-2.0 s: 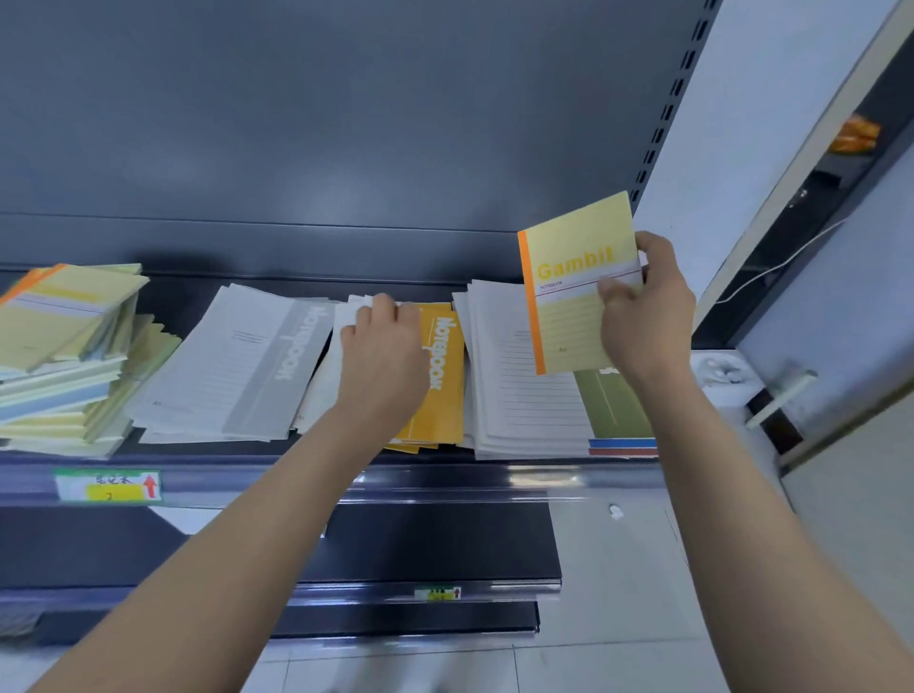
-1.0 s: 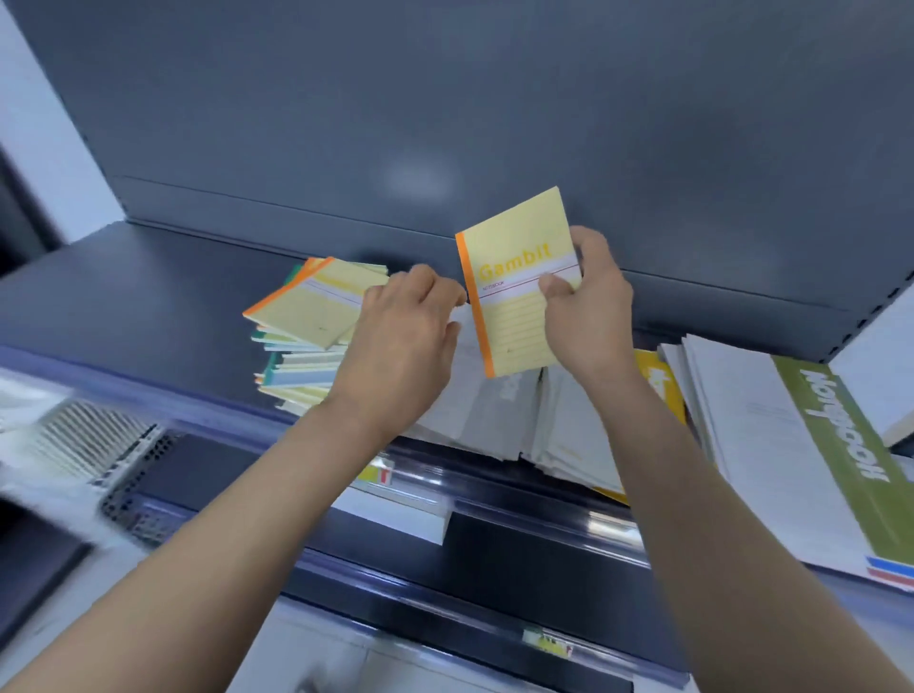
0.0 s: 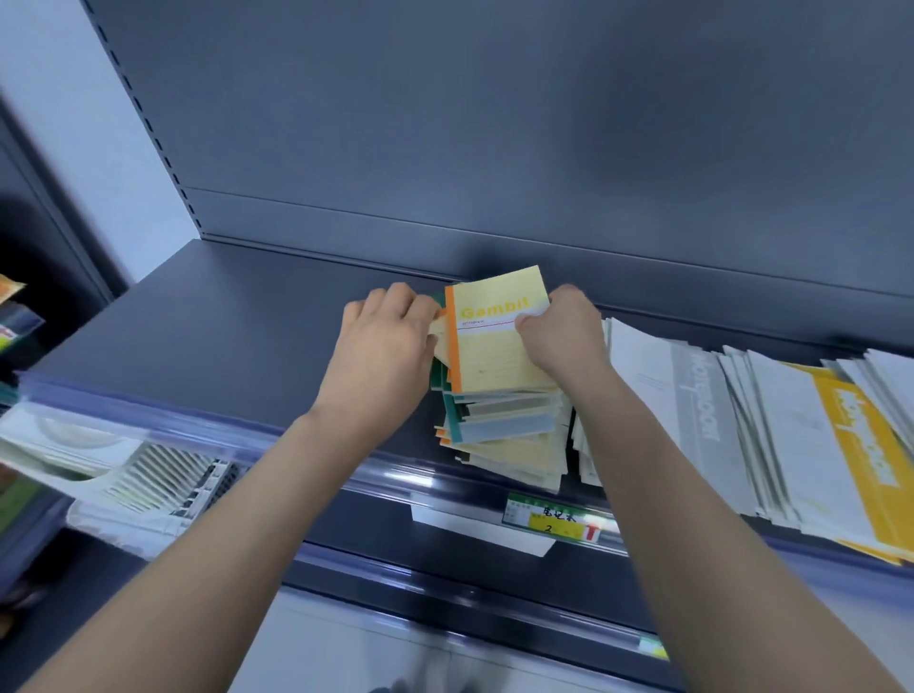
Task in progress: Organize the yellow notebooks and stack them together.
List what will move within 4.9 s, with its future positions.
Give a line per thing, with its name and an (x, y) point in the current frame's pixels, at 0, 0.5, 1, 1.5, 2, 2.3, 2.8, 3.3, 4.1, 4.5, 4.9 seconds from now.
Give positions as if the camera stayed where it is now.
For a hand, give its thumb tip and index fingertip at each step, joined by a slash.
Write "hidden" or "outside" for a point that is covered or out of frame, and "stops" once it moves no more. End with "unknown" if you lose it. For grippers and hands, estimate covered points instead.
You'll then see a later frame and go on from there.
yellow Gambit notebook: (498, 332) (495, 340) (484, 339) (484, 330) (502, 334) (495, 335) (466, 317) (426, 322) (431, 356) stops
stack of yellow Gambit notebooks: (503, 409) (499, 399) (489, 399) (496, 393) (508, 391) (505, 393) (477, 341) (441, 309) (433, 319) stops
left hand: (418, 340)/(424, 322) (481, 323)/(451, 346) (481, 319)/(474, 361) (489, 322)/(482, 353) (510, 315)/(517, 336) (505, 325)/(513, 339) (465, 322)/(481, 307) (424, 344)/(398, 231) (432, 356)/(431, 281) (423, 274)/(404, 240) (445, 309)/(432, 252)
right hand: (527, 316)/(540, 310) (514, 321)/(530, 367) (479, 316)/(528, 357) (489, 312)/(528, 350) (513, 316)/(539, 358) (512, 324)/(529, 366) (474, 300)/(519, 304) (439, 328)/(504, 240) (450, 237)/(479, 250) (478, 232)/(492, 244) (488, 249)/(488, 237)

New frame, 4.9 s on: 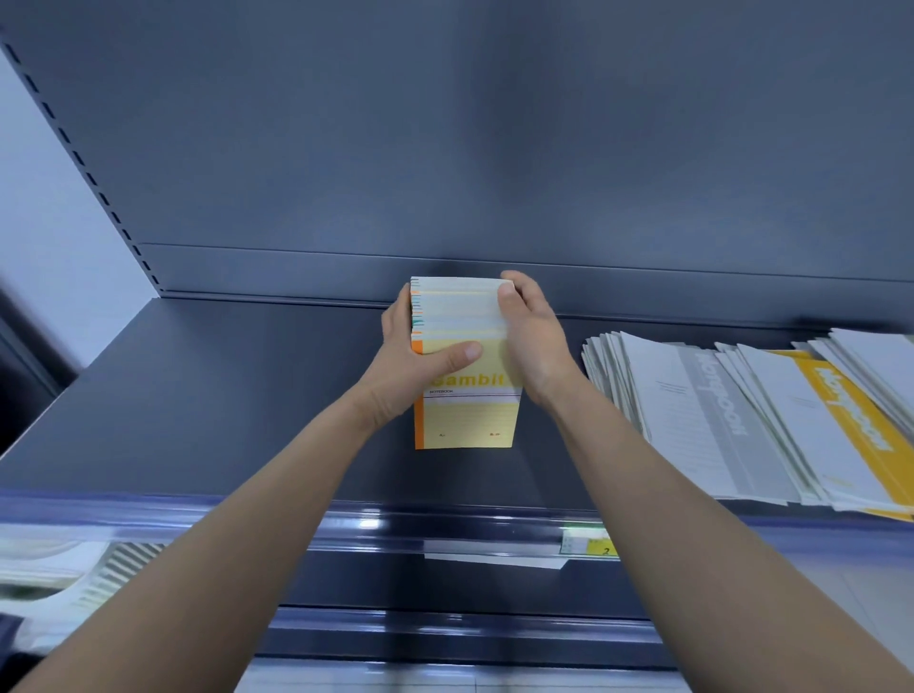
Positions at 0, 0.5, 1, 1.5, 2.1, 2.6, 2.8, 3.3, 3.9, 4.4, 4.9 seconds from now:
yellow Gambit notebook: (467, 396) (466, 395) (470, 399) (456, 402) (480, 422) stops
stack of yellow Gambit notebooks: (466, 359) (465, 359) (469, 363) (460, 373) (483, 389) stops
left hand: (486, 350)/(450, 291) (476, 391)/(446, 296) (475, 398)/(440, 302) (490, 395)/(485, 271) (497, 407)/(483, 304) (498, 388)/(460, 303) (453, 332)/(443, 294) (484, 348)/(455, 304) (504, 357)/(466, 297) (436, 306)/(445, 305) (505, 415)/(496, 305)
right hand: (508, 282)/(501, 269) (507, 282)/(506, 268) (483, 382)/(496, 280) (488, 412)/(499, 314) (502, 340)/(536, 282) (497, 331)/(503, 305) (510, 328)/(503, 307) (509, 329)/(509, 304) (524, 320)/(526, 298) (534, 319)/(532, 300) (535, 315)/(522, 312)

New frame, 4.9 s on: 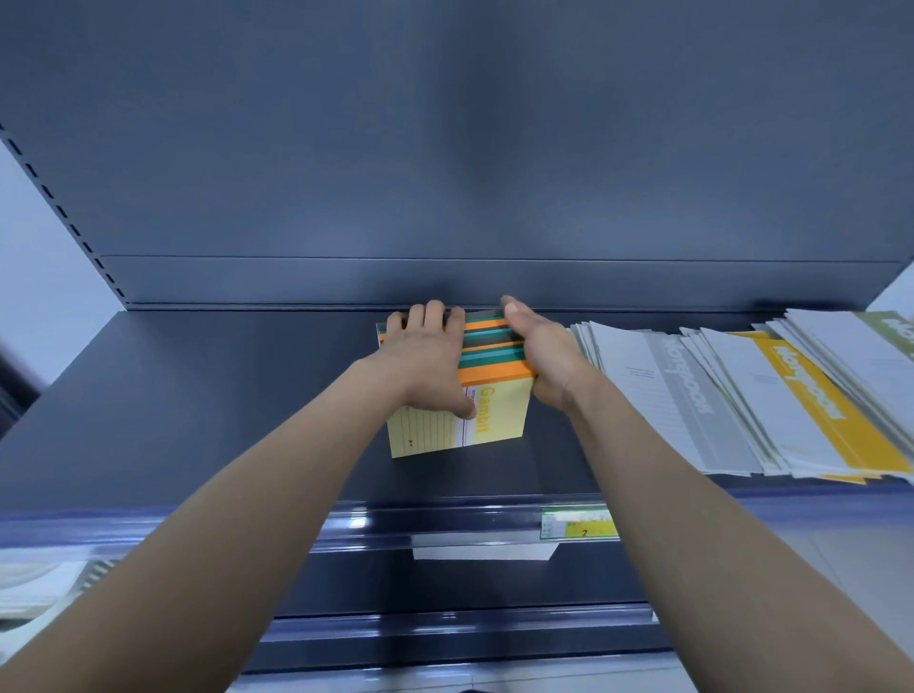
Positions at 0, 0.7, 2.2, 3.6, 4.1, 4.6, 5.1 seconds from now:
yellow Gambit notebook: (457, 416) (457, 416) (473, 394) (489, 383) stops
stack of yellow Gambit notebooks: (456, 383) (456, 383) (472, 363) (489, 405) stops
left hand: (480, 407)/(467, 300) (482, 408)/(466, 303) (479, 415)/(456, 337) (490, 385)/(476, 389) (494, 386)/(478, 390) (499, 378)/(482, 387) (495, 370)/(483, 381)
right hand: (505, 307)/(493, 306) (508, 299)/(489, 332) (466, 407)/(468, 347) (477, 370)/(491, 400) (482, 359)/(502, 394) (485, 355)/(499, 392) (490, 341)/(487, 377)

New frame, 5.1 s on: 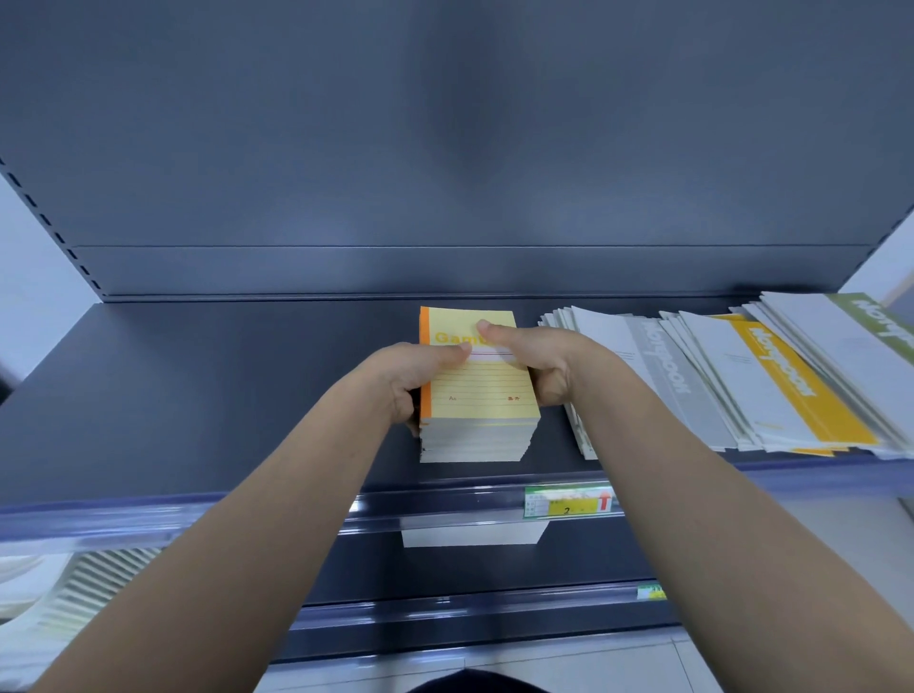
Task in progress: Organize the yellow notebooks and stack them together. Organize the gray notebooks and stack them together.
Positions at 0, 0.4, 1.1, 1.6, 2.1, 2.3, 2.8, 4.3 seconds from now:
left hand: (477, 354)/(466, 366) (472, 354)/(469, 362) (470, 345)/(465, 367) (463, 366)/(459, 373) (469, 336)/(412, 319) (463, 338)/(440, 333) (454, 345)/(432, 328) (642, 333)/(607, 309)
right hand: (472, 325)/(470, 362) (482, 322)/(473, 353) (484, 323)/(474, 361) (473, 349)/(476, 378) (486, 343)/(512, 373) (488, 346)/(520, 371) (507, 337)/(520, 351) (651, 281)/(638, 274)

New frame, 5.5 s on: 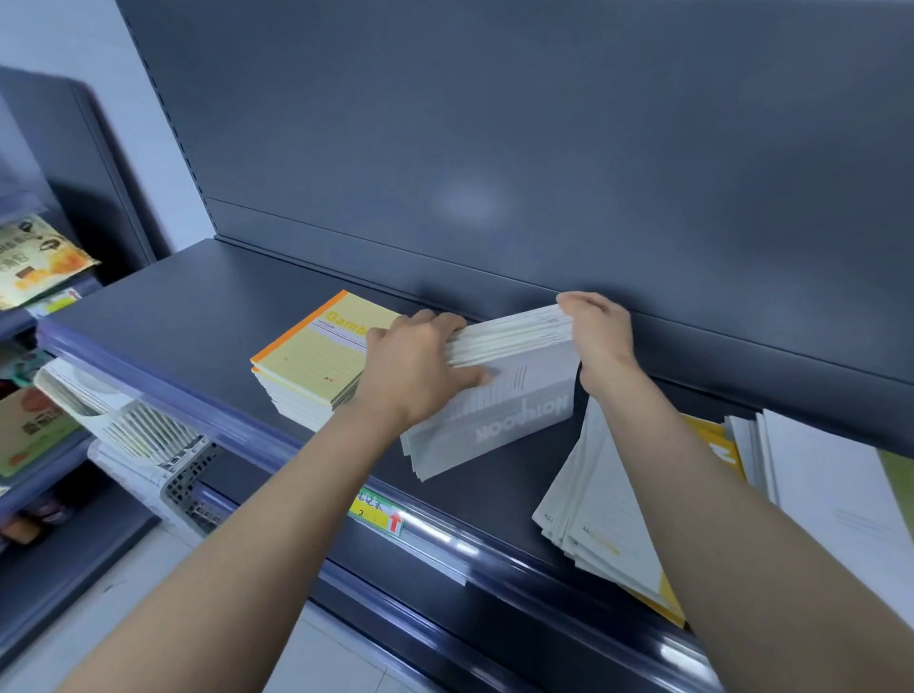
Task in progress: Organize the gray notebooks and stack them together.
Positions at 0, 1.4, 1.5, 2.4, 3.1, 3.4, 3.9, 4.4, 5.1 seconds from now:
stack of gray notebooks: (493, 393) (489, 381) (488, 378) (501, 351) (496, 352) (486, 374) (470, 431) (466, 433) (460, 433)
left hand: (494, 366)/(469, 328) (520, 363)/(466, 326) (523, 377)/(495, 317) (486, 368)/(465, 327) (478, 353)/(459, 319) (484, 349)/(474, 348) (461, 409)/(446, 399) (453, 413)/(441, 398) (451, 406)/(437, 396)
right hand: (559, 302)/(553, 298) (562, 306)/(563, 310) (564, 307)/(560, 313) (509, 360)/(528, 332) (513, 362)/(540, 335) (506, 360)/(538, 366) (486, 417)/(527, 420) (492, 422)/(528, 422) (580, 422)/(582, 424)

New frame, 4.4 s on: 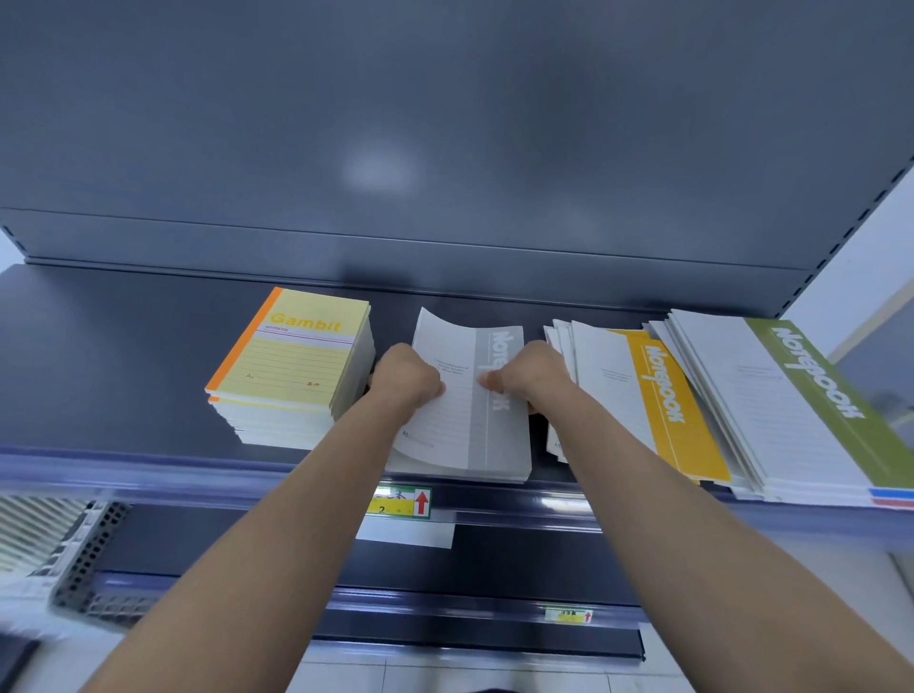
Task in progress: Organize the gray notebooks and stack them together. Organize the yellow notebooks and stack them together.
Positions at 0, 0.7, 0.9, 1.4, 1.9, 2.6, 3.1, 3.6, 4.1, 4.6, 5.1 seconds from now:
stack of yellow-and-white notebooks: (636, 400) (636, 400) (636, 400) (640, 406) (644, 382) (685, 355) (681, 356) (674, 356) (713, 345) (698, 353) (689, 334)
left hand: (439, 383)/(423, 373) (438, 377)/(420, 372) (511, 346)/(480, 319) (615, 391)/(587, 377) (622, 367)/(598, 355) (660, 349)/(604, 300) (651, 347)/(603, 306) (633, 376)/(596, 336) (672, 341)/(662, 302) (661, 345)/(647, 310) (633, 307)/(619, 271)
right hand: (477, 381)/(505, 372) (555, 357)/(564, 357) (629, 359)/(644, 360) (635, 385)/(665, 381) (638, 349)/(645, 351) (745, 268)/(718, 289) (765, 256)/(771, 303) (754, 269)/(773, 300) (814, 236)/(827, 296) (724, 329)/(743, 296) (720, 312)/(738, 286)

